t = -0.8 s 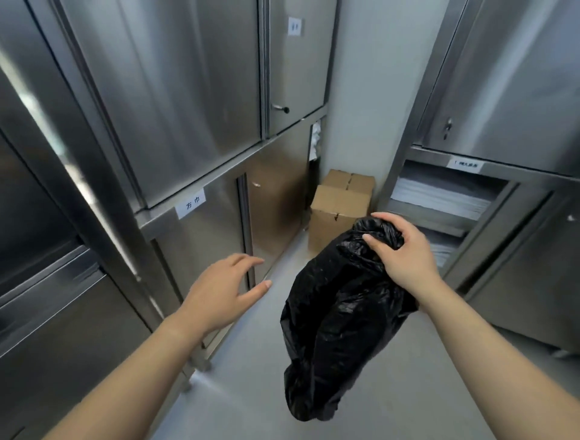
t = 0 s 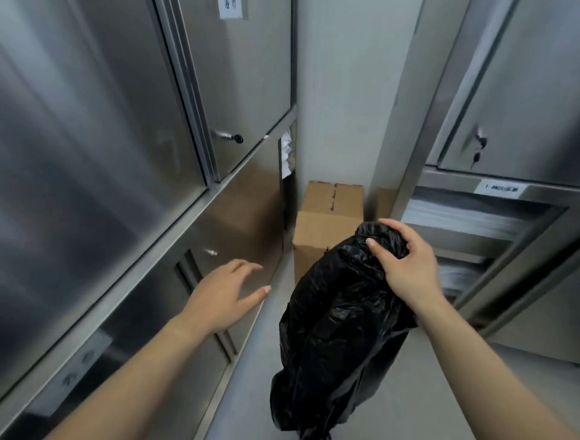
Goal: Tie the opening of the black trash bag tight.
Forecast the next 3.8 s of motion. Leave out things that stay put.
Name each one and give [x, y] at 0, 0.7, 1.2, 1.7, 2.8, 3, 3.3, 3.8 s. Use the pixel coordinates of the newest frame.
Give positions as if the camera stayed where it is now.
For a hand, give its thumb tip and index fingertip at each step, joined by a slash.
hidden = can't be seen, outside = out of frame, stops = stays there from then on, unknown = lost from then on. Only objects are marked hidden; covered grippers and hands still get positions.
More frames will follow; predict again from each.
black plastic trash bag: [337, 327] [342, 183] [349, 160] [361, 170] [353, 40] [346, 23] outside [351, 75]
left hand: [270, 285]/[264, 263] [308, 173]/[308, 163] [330, 138]/[333, 130] [333, 160]/[335, 162] outside outside outside [327, 33]/[330, 28]
right hand: [367, 239]/[376, 221] [374, 114]/[382, 103] [394, 67]/[404, 53] [410, 62]/[422, 48] outside outside outside [371, 22]/[379, 8]

